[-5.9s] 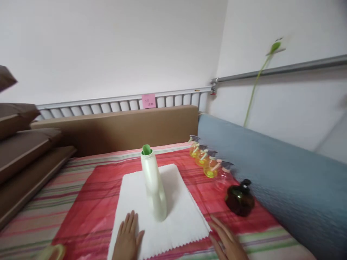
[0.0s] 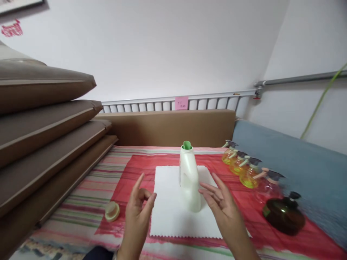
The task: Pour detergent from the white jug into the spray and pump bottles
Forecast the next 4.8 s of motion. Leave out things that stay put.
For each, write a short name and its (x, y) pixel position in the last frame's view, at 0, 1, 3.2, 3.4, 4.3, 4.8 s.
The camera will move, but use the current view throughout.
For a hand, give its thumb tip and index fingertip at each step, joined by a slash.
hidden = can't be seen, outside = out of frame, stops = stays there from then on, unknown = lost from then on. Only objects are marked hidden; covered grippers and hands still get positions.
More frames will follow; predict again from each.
dark green bottle: (284, 216) (284, 216) hidden (252, 216) (166, 213) (166, 213)
black pump head with tube: (293, 199) (293, 199) hidden (260, 196) (166, 201) (167, 201)
left hand: (154, 194)/(142, 176) (159, 178)/(142, 155) outside/(167, 258) outside/(176, 240) (174, 220)/(166, 199) (173, 222)/(167, 202)
right hand: (210, 193)/(215, 176) (235, 186)/(268, 165) unknown

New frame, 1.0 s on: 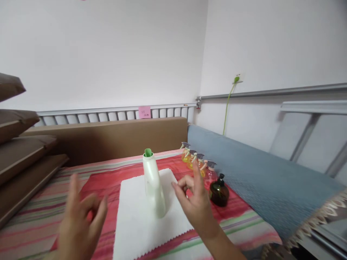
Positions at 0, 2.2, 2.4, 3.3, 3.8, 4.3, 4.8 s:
dark green bottle: (219, 194) hidden (200, 205) (126, 236) (127, 236) (127, 237) (130, 239)
black pump head with tube: (221, 178) hidden (204, 185) (131, 218) (132, 219) (131, 221) (139, 218)
left hand: (109, 198)/(88, 175) outside outside (137, 239)/(128, 218) (136, 243)/(130, 221) (136, 243)/(130, 221) (140, 252)/(131, 218)

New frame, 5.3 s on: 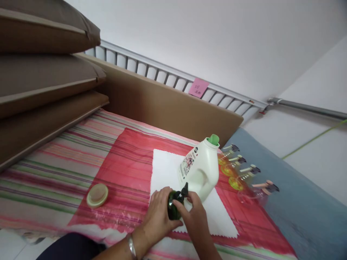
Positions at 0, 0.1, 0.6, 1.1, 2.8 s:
dark green bottle: (174, 207) (174, 205) (174, 206) (169, 199) (169, 196)
black pump head with tube: (183, 193) (181, 190) (181, 192) (179, 188) (124, 192)
left hand: (181, 219)/(173, 191) (180, 220)/(172, 190) (176, 218)/(173, 190) (175, 212)/(169, 185) (170, 206)/(166, 182)
right hand: (177, 200)/(182, 195) (179, 199)/(181, 198) (178, 201)/(175, 188) (175, 195)/(177, 182) (213, 173)/(214, 163)

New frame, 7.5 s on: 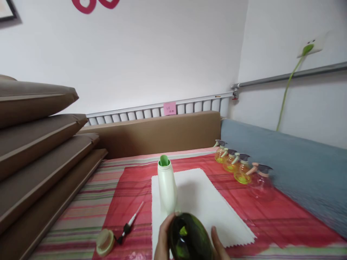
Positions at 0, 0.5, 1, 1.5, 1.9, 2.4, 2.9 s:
dark green bottle: (190, 238) (218, 239) (248, 240) (231, 178) (227, 170) (224, 164) (218, 159)
white detergent jug: (168, 189) (168, 189) (170, 207) (180, 212) stops

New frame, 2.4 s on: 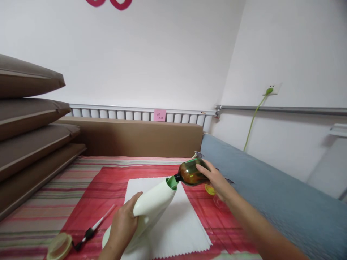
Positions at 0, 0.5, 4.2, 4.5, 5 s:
dark green bottle: (194, 173) (190, 168) outside outside outside
black pump head with tube: (89, 233) (89, 233) hidden outside outside
right hand: (197, 163)/(196, 159) (189, 163)/(191, 152) (175, 248)/(160, 247) (182, 253)/(164, 252) (170, 254)/(153, 251)

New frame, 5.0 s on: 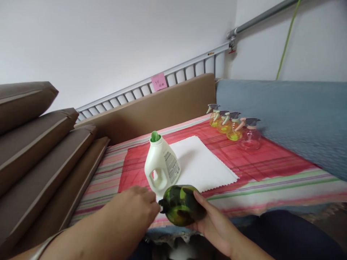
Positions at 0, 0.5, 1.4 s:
dark green bottle: (183, 205) (191, 199) (176, 202)
black pump head with tube: (159, 207) (161, 172) (146, 184)
left hand: (151, 214)/(159, 221) (185, 203)/(195, 195) (152, 190)/(150, 178)
right hand: (194, 191)/(180, 192) (191, 185)/(180, 186) (194, 206)/(174, 194)

